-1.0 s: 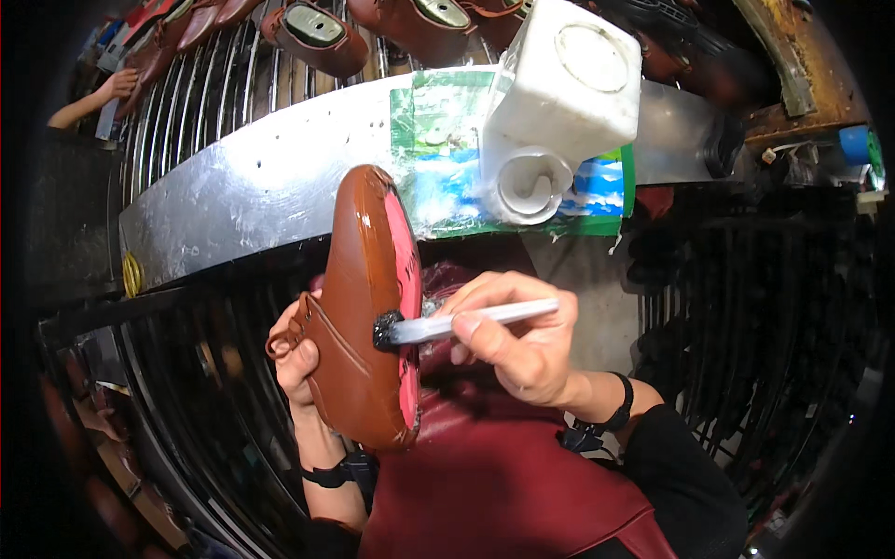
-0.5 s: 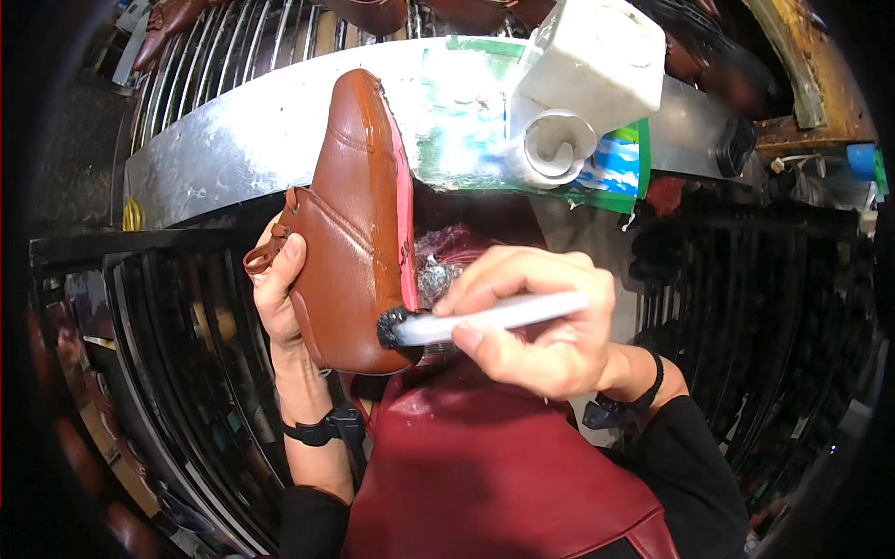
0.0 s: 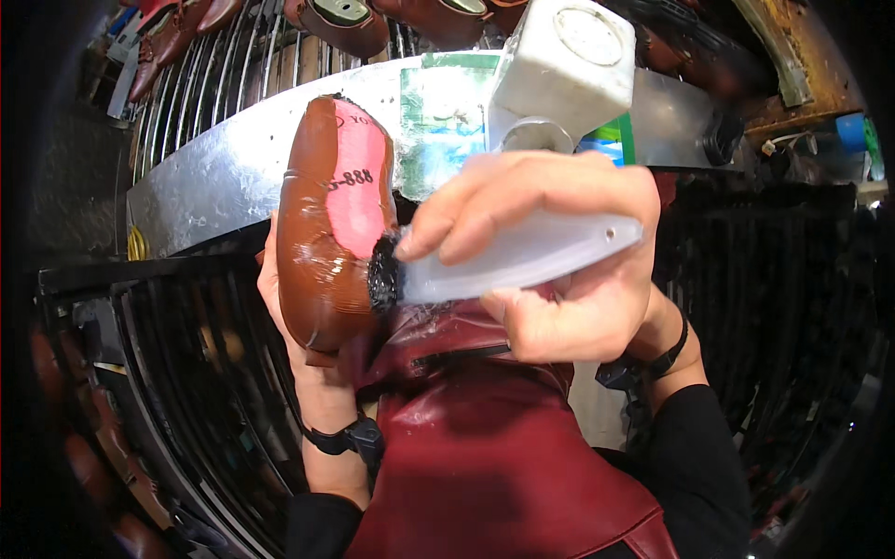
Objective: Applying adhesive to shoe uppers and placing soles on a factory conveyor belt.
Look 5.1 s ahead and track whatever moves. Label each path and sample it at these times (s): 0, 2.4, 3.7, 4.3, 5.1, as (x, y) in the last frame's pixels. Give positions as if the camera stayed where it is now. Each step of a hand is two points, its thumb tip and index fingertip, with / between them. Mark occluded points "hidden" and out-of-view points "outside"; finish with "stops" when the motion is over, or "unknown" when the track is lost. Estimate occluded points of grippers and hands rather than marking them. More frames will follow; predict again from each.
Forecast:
white-handled glue brush: (503, 259) (540, 176) (449, 403) (458, 303) (566, 165)
brown leather shoe: (336, 224) (300, 36) stops
brown leather shoe: hidden (277, 360) (348, 269) (345, 238) (311, 178)
left hand: (295, 219)/(314, 192) (284, 371)/(243, 363) (339, 260)/(322, 240) (310, 222)/(305, 176) (283, 239)/(260, 183)
right hand: (504, 289)/(461, 249) (567, 158)/(553, 167) (450, 411)/(431, 392) (444, 336)/(429, 291) (563, 156)/(558, 155)

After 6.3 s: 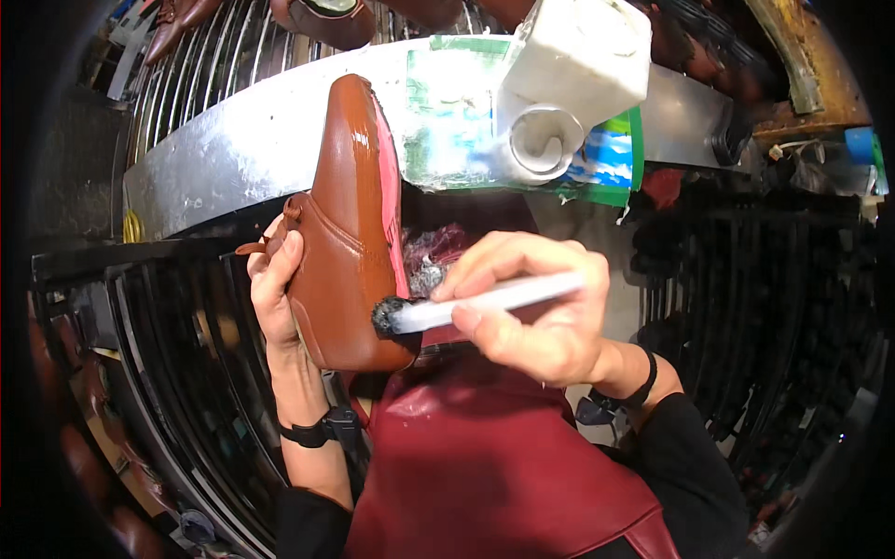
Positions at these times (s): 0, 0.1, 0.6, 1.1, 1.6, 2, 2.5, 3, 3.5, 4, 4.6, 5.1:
white-handled glue brush: (478, 303) (486, 324) (525, 270) (451, 199) (532, 168) (526, 152) (533, 167) (561, 164) (454, 197) (395, 123) (468, 329) (474, 308)
brown leather shoe: (345, 231) (344, 232) (338, 228) (302, 181) (270, 48) (294, 22) stops
brown leather shoe: hidden hidden hidden hidden hidden hidden hidden (230, 312) (342, 247) (338, 254) (347, 248) (350, 220)
left hand: (293, 238)/(312, 206) (287, 230)/(306, 201) (306, 224)/(325, 193) (242, 169)/(257, 147) (267, 5)/(244, 16) (215, 413)/(216, 414) (219, 334)/(198, 325) (272, 248)/(253, 221) (331, 255)/(317, 246) (330, 257)/(319, 245) (338, 236)/(315, 210) (329, 204)/(298, 149)
right hand: (467, 327)/(467, 307) (467, 341)/(471, 315) (521, 293)/(466, 269) (474, 165)/(455, 186) (556, 151)/(542, 164) (553, 131)/(533, 132) (550, 147)/(538, 157) (555, 151)/(556, 151) (472, 179)/(462, 180) (390, 109)/(391, 122) (459, 346)/(442, 317) (454, 342)/(445, 291)

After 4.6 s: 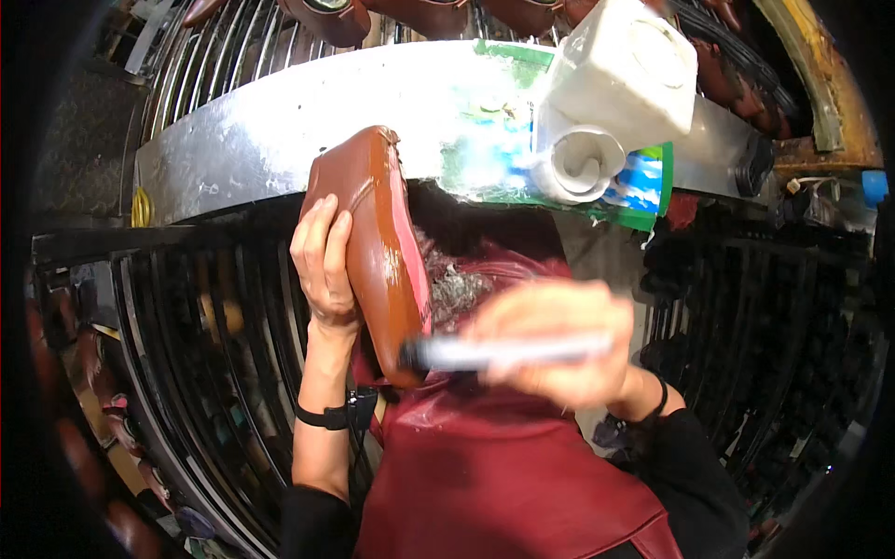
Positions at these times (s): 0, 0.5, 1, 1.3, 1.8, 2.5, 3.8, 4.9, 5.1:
white-handled glue brush: (503, 351) (528, 340) (503, 111) (628, 185) (577, 150) (509, 309) (597, 179) (513, 315) (522, 346)
brown leather shoe: (372, 252) (379, 222) (328, 92) (324, 135) (414, 253) (377, 243) (394, 237) (377, 249) (372, 241)
left hand: (363, 238)/(342, 210) (357, 204)/(329, 144) (343, 167)/(306, 90) (281, 205)/(264, 148) (355, 322)/(340, 252) (318, 244)/(339, 204) (327, 282)/(325, 227) (320, 244)/(343, 202) (312, 226)/(336, 196)
right hand: (493, 368)/(479, 337) (503, 372)/(502, 322) (497, 141)/(493, 107) (623, 175)/(619, 170) (616, 132)/(592, 141) (488, 323)/(489, 320) (614, 163)/(593, 177) (506, 334)/(501, 322) (505, 362)/(506, 342)

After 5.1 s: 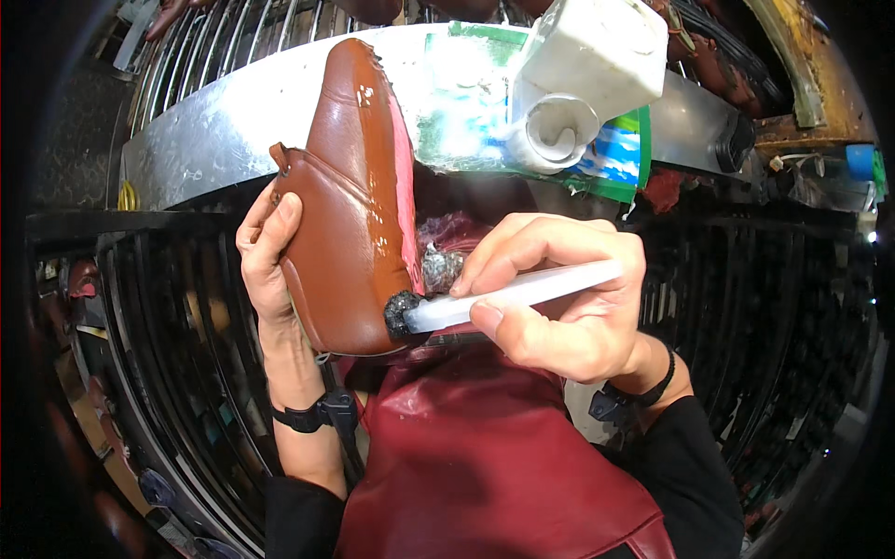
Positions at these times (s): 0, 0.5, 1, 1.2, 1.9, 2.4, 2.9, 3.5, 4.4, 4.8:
white-handled glue brush: (501, 295) (528, 182) (455, 131) (493, 137) (555, 139) (599, 161) (577, 151) (463, 170) (440, 212) (480, 279)
brown leather shoe: (350, 207) (329, 193) (325, 152) (287, 79) outside stops
brown leather shoe: hidden hidden hidden hidden hidden hidden (58, 292) (344, 220) (343, 216) (355, 222)
left hand: (291, 197)/(315, 169) (327, 209)/(327, 170) (259, 136)/(284, 113) (248, 61)/(245, 49) unknown
right hand: (484, 312)/(484, 291) (548, 221)/(475, 160) (466, 100)/(456, 115) (507, 121)/(487, 136) (588, 125)/(566, 129) (619, 157)/(605, 155) (568, 142)/(576, 138) (464, 164)/(456, 155) (433, 221)/(427, 207) (470, 297)/(453, 271)

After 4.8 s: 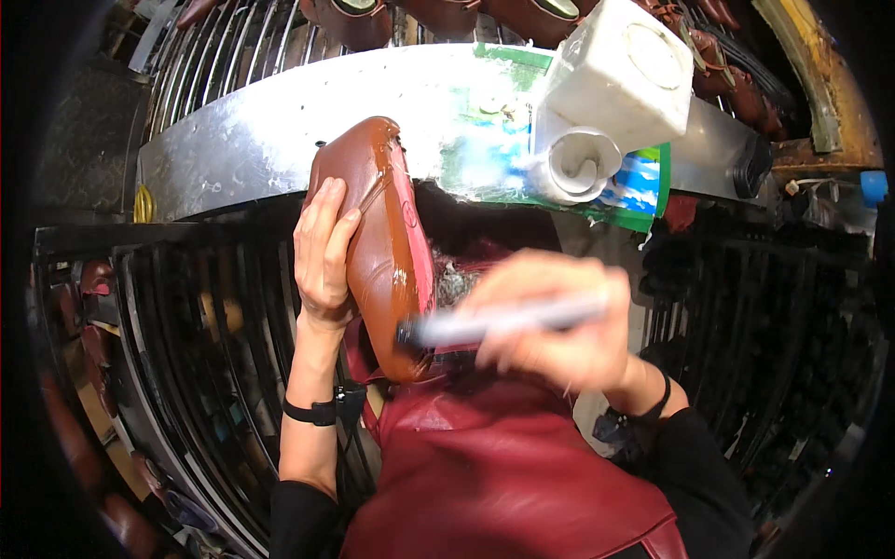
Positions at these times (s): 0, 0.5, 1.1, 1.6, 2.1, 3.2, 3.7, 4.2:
white-handled glue brush: (501, 320) (534, 333) (514, 111) (601, 185) (567, 180) (506, 328) (586, 292) (543, 82)
brown leather shoe: (378, 245) (386, 220) (337, 78) (375, 189) (397, 235) (360, 213) (362, 198) (374, 187)
left hand: (367, 235)/(352, 209) (350, 200)/(347, 147) (343, 150)/(324, 53) (333, 239)/(307, 177) (339, 281)/(338, 214) (297, 199)/(328, 174) (364, 216)/(357, 176) (417, 234)/(383, 192)
right hand: (490, 337)/(475, 311) (512, 365)/(498, 321) (504, 151)/(496, 114) (595, 174)/(589, 173) (581, 167)/(564, 171) (495, 357)/(474, 312) (577, 334)/(516, 283) (541, 72)/(526, 62)

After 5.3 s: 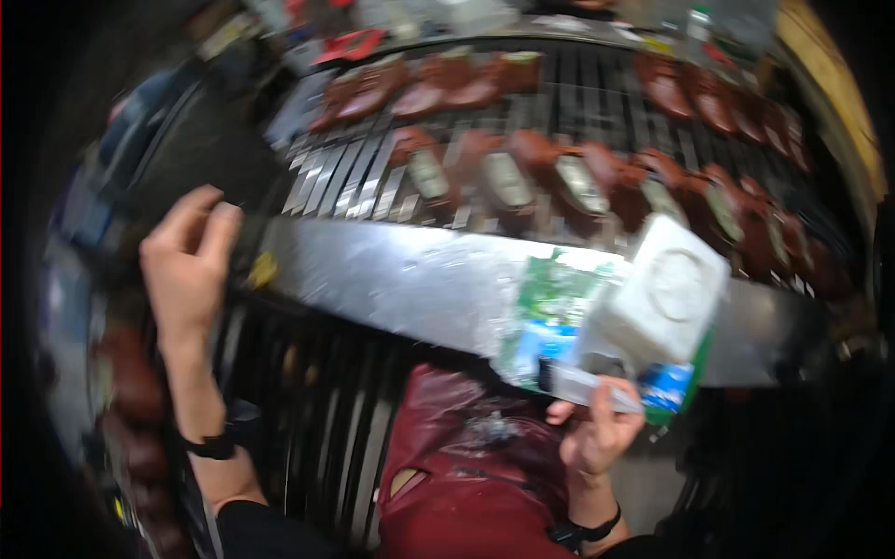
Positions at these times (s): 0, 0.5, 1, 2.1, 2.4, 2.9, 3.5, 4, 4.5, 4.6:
white-handled glue brush: (587, 389) (598, 411) (610, 397) (513, 320) (482, 448) (489, 464) (492, 417) (615, 382) (611, 397) (592, 384)
brown leather shoe: hidden (130, 353) (210, 387) (433, 396) (432, 394) (440, 405) (441, 329) (429, 256) (460, 395) (463, 402)
left hand: (240, 206)/(223, 186) (131, 297)/(136, 309) (369, 316)/(381, 308) (427, 395)/(423, 386) (430, 391)/(425, 376) (444, 386)/(432, 357) (444, 346)/(438, 280) (410, 320)/(393, 261) (418, 425)/(422, 379) (415, 432)/(424, 384)
right hand: (608, 385)/(599, 384) (614, 407)/(607, 406) (607, 392)/(616, 386) (508, 315)/(507, 320) (472, 454)/(476, 443) (486, 472)/(485, 458) (487, 439)/(477, 406) (613, 379)/(613, 371) (638, 383)/(618, 387) (620, 371)/(604, 375)

